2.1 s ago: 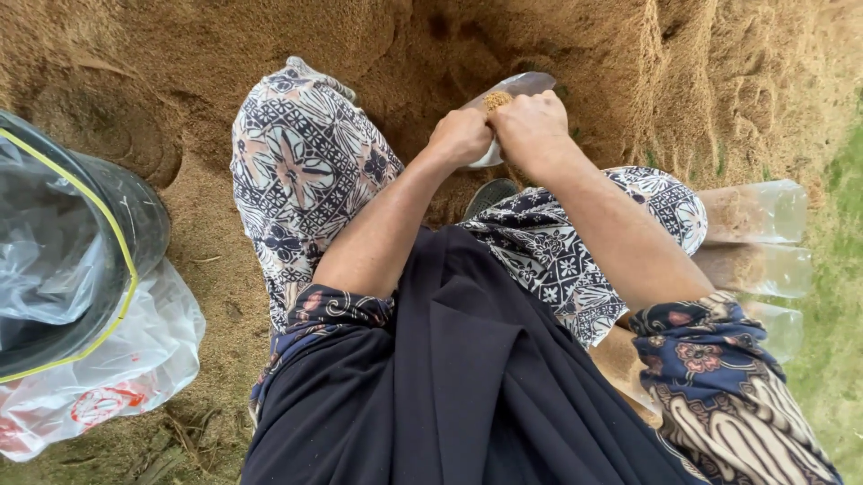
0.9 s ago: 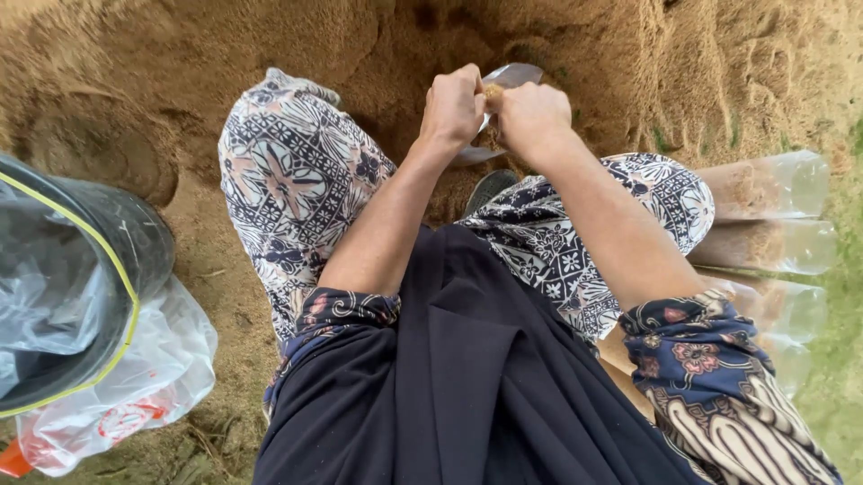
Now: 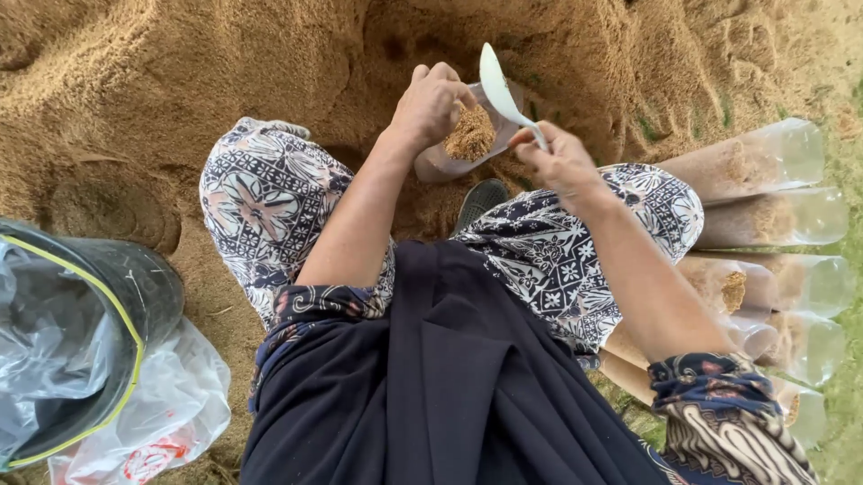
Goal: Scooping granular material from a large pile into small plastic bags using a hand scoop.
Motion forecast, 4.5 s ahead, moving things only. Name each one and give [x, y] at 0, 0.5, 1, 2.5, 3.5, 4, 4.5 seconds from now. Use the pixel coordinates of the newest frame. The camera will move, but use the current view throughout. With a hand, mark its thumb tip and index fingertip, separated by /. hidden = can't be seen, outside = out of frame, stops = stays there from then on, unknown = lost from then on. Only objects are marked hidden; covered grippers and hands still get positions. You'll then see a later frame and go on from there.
white plastic scoop: [502, 92] [501, 89] [508, 127] [519, 74] [411, 90] [432, 44] [526, 99]
small clear plastic bag of sawdust: [467, 135] [475, 127] [480, 132] [481, 133] [456, 122] [478, 129] [487, 151]
left hand: [457, 106]/[470, 111] [455, 105]/[458, 107] [454, 135]/[467, 96] [451, 152]/[468, 116] [463, 141]/[468, 121] [464, 133]/[469, 107] [461, 160]/[465, 118]
right hand: [518, 149]/[515, 147] [539, 129]/[524, 124] [555, 129]/[538, 131] [549, 75]/[542, 68] [418, 91]/[416, 86] [457, 58]/[446, 43] [555, 109]/[540, 95]

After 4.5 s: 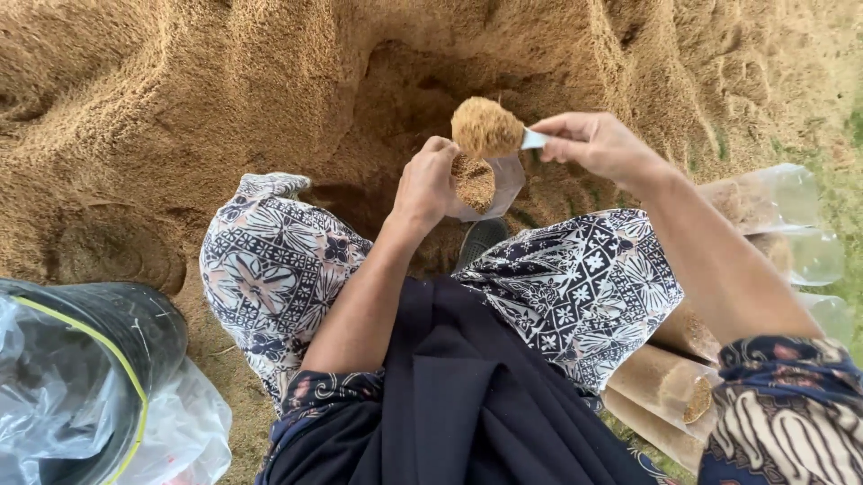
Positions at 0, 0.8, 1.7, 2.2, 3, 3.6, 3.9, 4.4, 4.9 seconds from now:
white plastic scoop: [515, 136] [512, 63] [409, 107] [456, 67] [515, 198] [509, 117] [506, 93] [389, 172] [442, 75]
small clear plastic bag of sawdust: [479, 182] [471, 172] [443, 144] [474, 162] [471, 182] [477, 175] [474, 177] [444, 163] [453, 162]
left hand: [453, 191]/[456, 149] [441, 180]/[457, 143] [452, 177]/[466, 141] [450, 161]/[458, 133] [442, 169]/[463, 137] [446, 177]/[459, 144] [467, 189]/[471, 169] [469, 203]/[474, 181] [465, 194]/[476, 177]
right hand: [543, 147]/[529, 131] [550, 90]/[536, 70] [416, 113]/[414, 100] [484, 86]/[466, 66] [552, 208]/[527, 194] [576, 120]/[554, 119] [549, 94]/[537, 88] [413, 157]/[412, 165] [443, 74]/[442, 68]

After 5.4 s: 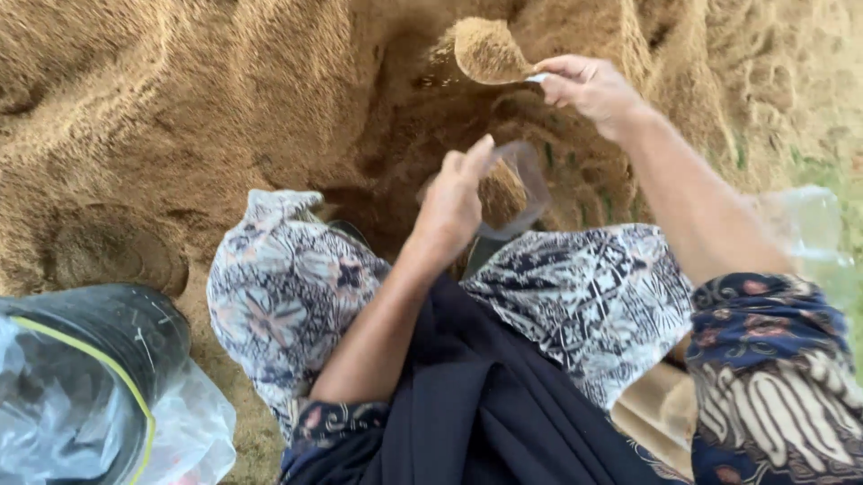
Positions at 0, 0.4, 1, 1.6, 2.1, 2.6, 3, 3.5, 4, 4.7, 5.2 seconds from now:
white plastic scoop: [512, 67] [546, 179] [515, 202] [481, 225] [478, 226] [491, 199] [468, 198] [480, 202] [518, 158] [484, 163] [531, 180]
small clear plastic bag of sawdust: [499, 191] [493, 196] [490, 192] [486, 177] [489, 175] [489, 197] [479, 198] [491, 192] [483, 198] [490, 201] [490, 195]
left hand: [465, 193]/[487, 143] [449, 188]/[459, 129] [480, 197]/[458, 216] [473, 206]/[469, 212] [467, 204]/[468, 223] [463, 180]/[459, 180] [454, 182]/[457, 181] [457, 183]/[457, 183] [465, 165]/[456, 147] [465, 189]/[443, 201] [460, 182]/[447, 159]
right hand: [544, 88]/[535, 70] [584, 185]/[571, 174] [569, 193]/[564, 189] [498, 209]/[500, 207] [498, 209]/[494, 208] [522, 198]/[537, 205] [493, 192]/[501, 194] [521, 217]/[516, 199] [560, 212]/[545, 200] [538, 185]/[526, 185] [578, 212]/[569, 187]

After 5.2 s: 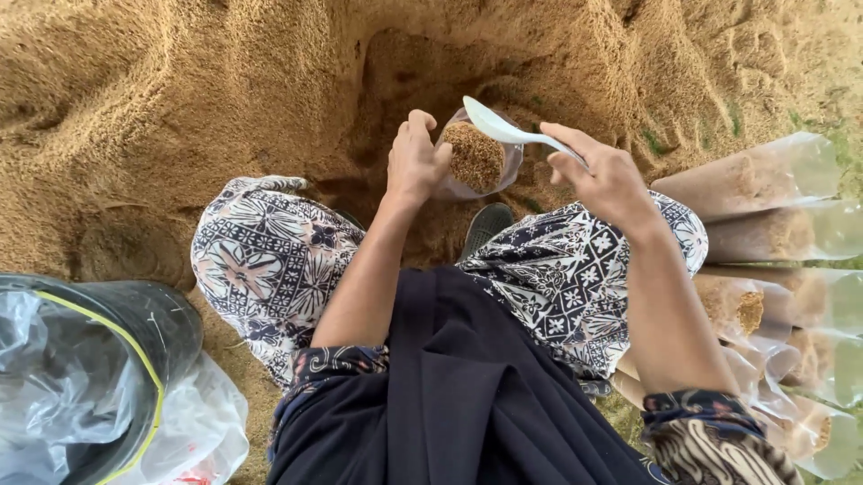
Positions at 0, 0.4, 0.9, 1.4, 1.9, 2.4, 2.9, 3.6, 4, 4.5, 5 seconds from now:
white plastic scoop: [502, 127] [471, 135] [454, 129] [457, 142] [467, 161] [493, 125] [489, 128] [496, 145] [484, 154] [481, 166] [521, 67]
left hand: [443, 148]/[430, 128] [443, 143]/[439, 144] [444, 140]/[440, 141] [437, 139]/[434, 140] [445, 144]/[442, 146] [464, 111]/[475, 100] [427, 123]/[429, 134] [434, 144]/[447, 121] [439, 154]/[456, 143] [455, 162]/[456, 116] [443, 148]/[450, 116]
right hand: [547, 149]/[540, 131] [504, 124]/[504, 141] [476, 134]/[474, 137] [493, 148]/[482, 153] [498, 167]/[491, 167] [507, 176]/[501, 158] [522, 158]/[504, 158] [531, 166]/[523, 156] [524, 170]/[509, 167] [519, 165]/[512, 173] [553, 80]/[538, 61]

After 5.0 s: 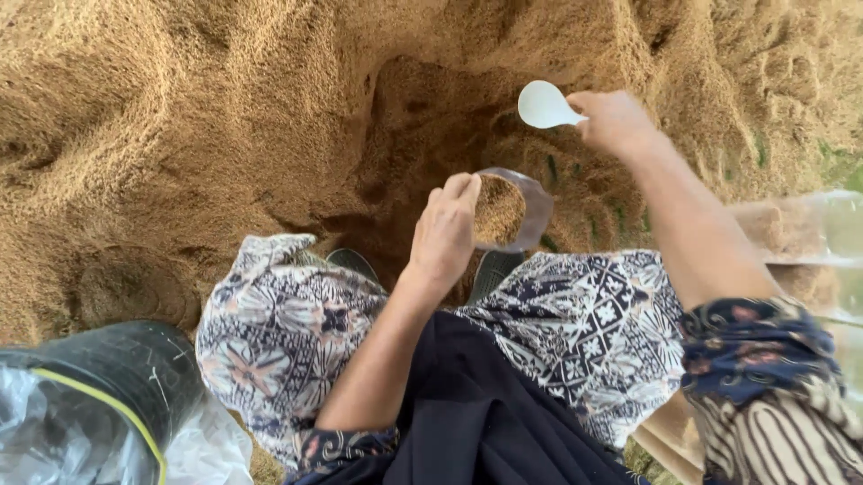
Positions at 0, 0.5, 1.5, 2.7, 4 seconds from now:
white plastic scoop: [550, 106] [499, 116] [433, 140] [512, 190] [430, 141]
left hand: [466, 211]/[475, 177] [471, 215]/[485, 181] [469, 208]/[487, 182] [465, 218]/[473, 183] [488, 252]/[498, 225]
right hand: [584, 124]/[569, 100] [503, 137]/[510, 117] [432, 140]/[433, 124] [576, 218]/[549, 200] [434, 164]/[429, 133]

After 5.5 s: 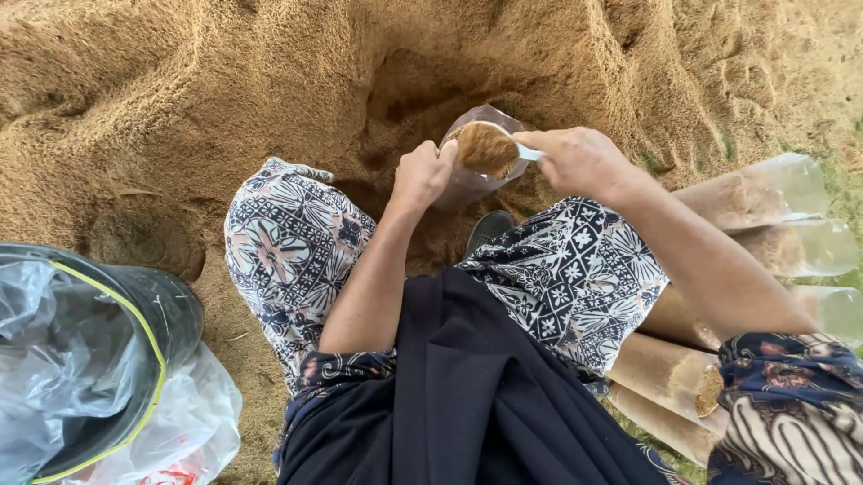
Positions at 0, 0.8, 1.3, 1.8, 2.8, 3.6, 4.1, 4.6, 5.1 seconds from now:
white plastic scoop: [499, 148] [477, 163] [492, 163] [473, 145] [510, 135] [512, 130] [509, 146] [489, 144] [494, 177]
left hand: [458, 150]/[443, 167] [446, 159]/[446, 170] [457, 147]/[447, 146] [451, 136]/[449, 140] [468, 118]/[483, 114] [443, 147]/[448, 137] [459, 151]/[475, 126] [455, 164]/[478, 129] [454, 156]/[473, 118]
right hand: [544, 159]/[514, 139] [517, 165]/[507, 162] [527, 165]/[515, 164] [506, 163]/[490, 156] [509, 192]/[502, 176] [534, 166]/[521, 160] [543, 166]/[524, 163] [518, 165]/[502, 156] [524, 205]/[501, 193]

